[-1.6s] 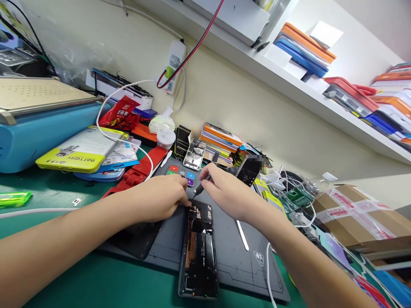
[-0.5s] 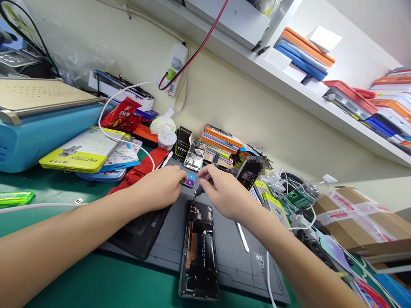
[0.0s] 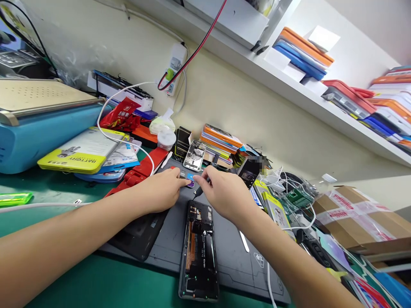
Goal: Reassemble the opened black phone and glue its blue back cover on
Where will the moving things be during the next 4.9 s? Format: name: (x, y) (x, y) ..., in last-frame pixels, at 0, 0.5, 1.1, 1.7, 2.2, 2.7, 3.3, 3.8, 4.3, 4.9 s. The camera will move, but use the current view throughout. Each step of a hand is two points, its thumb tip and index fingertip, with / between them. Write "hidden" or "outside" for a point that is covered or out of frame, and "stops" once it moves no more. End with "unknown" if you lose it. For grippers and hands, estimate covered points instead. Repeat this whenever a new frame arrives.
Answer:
gray precision screwdriver: (201, 189) (201, 189) (203, 188) (207, 175) (211, 176) (220, 183) (230, 185) (233, 190) (234, 196) (227, 198)
left hand: (179, 188)/(190, 182) (179, 187)/(190, 182) (179, 186)/(190, 181) (179, 182)/(187, 181) (182, 179)/(188, 179) (194, 181)/(193, 184) (201, 180)/(198, 184) (205, 188)/(197, 194) (201, 193)/(198, 194) (195, 187)/(189, 193)
right hand: (199, 178)/(202, 183) (202, 180)/(201, 180) (202, 180)/(203, 181) (206, 170)/(208, 170) (212, 169)/(215, 170) (223, 176)/(224, 178) (235, 179)/(235, 180) (234, 186)/(237, 183) (232, 193)/(233, 190) (228, 200)/(225, 194)

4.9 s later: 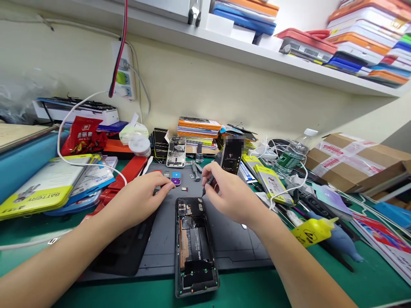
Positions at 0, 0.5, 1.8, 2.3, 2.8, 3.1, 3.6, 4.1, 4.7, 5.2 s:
gray precision screwdriver: (207, 184) (205, 186) (211, 190) (209, 186) (212, 174) (209, 177) (208, 178) (203, 180) (221, 172) (215, 184)
left hand: (174, 183)/(173, 191) (167, 184)/(172, 178) (168, 173)/(168, 178) (179, 177)/(179, 178) (182, 185)/(181, 190) (182, 186)/(180, 190) (182, 186)/(178, 191) (180, 188)/(177, 193) (171, 174)/(173, 178) (171, 180)/(178, 181)
right hand: (209, 186)/(205, 181) (201, 174)/(207, 179) (210, 182)/(208, 179) (206, 182)/(206, 179) (211, 168)/(212, 165) (208, 172)/(209, 168) (206, 173)/(208, 169) (204, 179)/(202, 172) (219, 167)/(219, 161) (213, 177)/(211, 173)

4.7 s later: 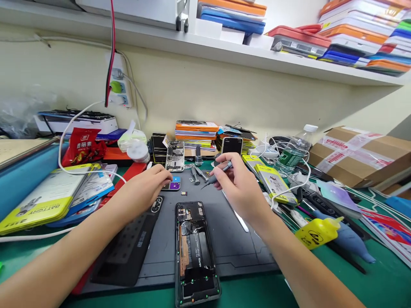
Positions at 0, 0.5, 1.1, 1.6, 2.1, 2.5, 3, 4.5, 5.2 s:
gray precision screwdriver: (217, 175) (212, 188) (207, 192) (206, 194) (207, 195) (206, 192) (204, 178) (200, 182) (199, 181)
left hand: (168, 180)/(170, 183) (169, 185)/(177, 186) (172, 184)/(171, 187) (171, 182)/(169, 186) (172, 182)/(169, 184) (168, 175)/(167, 179) (181, 191)/(178, 195) (178, 190)/(177, 194) (178, 189)/(177, 192)
right hand: (215, 170)/(214, 164) (210, 180)/(207, 176) (206, 190)/(200, 183) (200, 187)/(204, 189) (204, 187)/(205, 190) (207, 189)/(202, 186) (206, 173)/(208, 167) (197, 184)/(198, 175) (195, 184)/(198, 175)

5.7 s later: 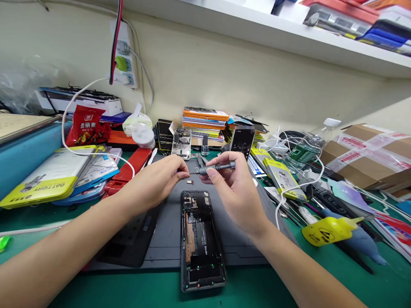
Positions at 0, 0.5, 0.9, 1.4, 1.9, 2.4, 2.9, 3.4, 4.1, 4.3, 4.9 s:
gray precision screwdriver: (214, 169) (215, 173) (212, 176) (202, 177) (201, 177) (201, 178) (202, 178) (201, 180) (206, 177) (205, 176) (213, 163)
left hand: (186, 172)/(184, 176) (187, 172)/(188, 171) (174, 170)/(177, 172) (170, 170)/(177, 171) (167, 173)/(179, 173) (175, 174)/(177, 176) (174, 174)/(175, 178) (180, 168)/(178, 172) (181, 166)/(178, 170) (180, 163)/(178, 168) (186, 173)/(185, 176)
right hand: (210, 168)/(216, 164) (212, 171)/(214, 164) (209, 176)/(208, 168) (200, 175)/(196, 169) (195, 167)/(201, 170) (202, 168)/(201, 170) (201, 169)/(201, 169) (203, 171)/(200, 172) (201, 175)/(200, 167) (203, 173)/(202, 165) (213, 159)/(217, 152)

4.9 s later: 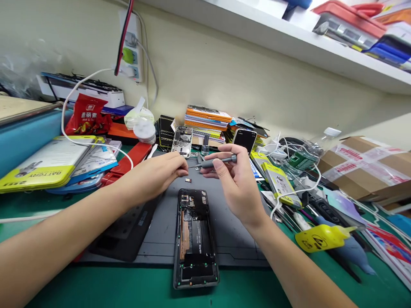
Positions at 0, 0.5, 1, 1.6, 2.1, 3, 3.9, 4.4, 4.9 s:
gray precision screwdriver: (214, 163) (209, 166) (210, 168) (195, 190) (187, 192) (189, 189) (185, 184) (196, 164) (201, 160)
left hand: (185, 171)/(184, 173) (184, 169)/(184, 173) (185, 171)/(181, 175) (182, 160)/(179, 165) (181, 161)/(177, 166) (169, 164)/(174, 165) (163, 168)/(173, 169) (165, 170)/(179, 171) (176, 163)/(178, 162)
right hand: (215, 158)/(219, 151) (211, 164)/(213, 155) (208, 164)/(212, 156) (194, 187)/(190, 181) (187, 193)/(179, 187) (187, 189)/(186, 191) (180, 184)/(179, 183) (195, 158)/(198, 158) (203, 153)/(206, 154)

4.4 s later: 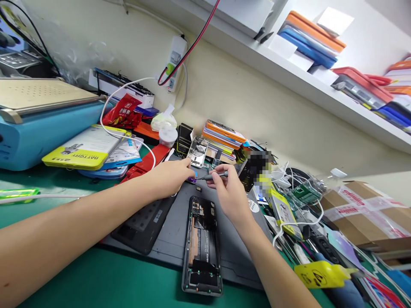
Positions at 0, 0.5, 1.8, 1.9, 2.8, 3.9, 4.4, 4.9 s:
gray precision screwdriver: (212, 177) (219, 174) (227, 186) (230, 182) (227, 200) (226, 204) (228, 200) (228, 201)
left hand: (181, 176)/(191, 180) (193, 172)/(193, 171) (201, 179)/(200, 182) (202, 180)/(201, 182) (201, 177)/(197, 180) (193, 177)/(196, 178) (192, 181)/(194, 184) (196, 180)/(192, 182)
right hand: (213, 171)/(215, 171) (222, 169)/(223, 169) (229, 179)/(229, 172) (229, 179)/(231, 173) (225, 200)/(222, 196) (231, 202)/(228, 203) (225, 197)/(225, 200) (226, 199)/(226, 204)

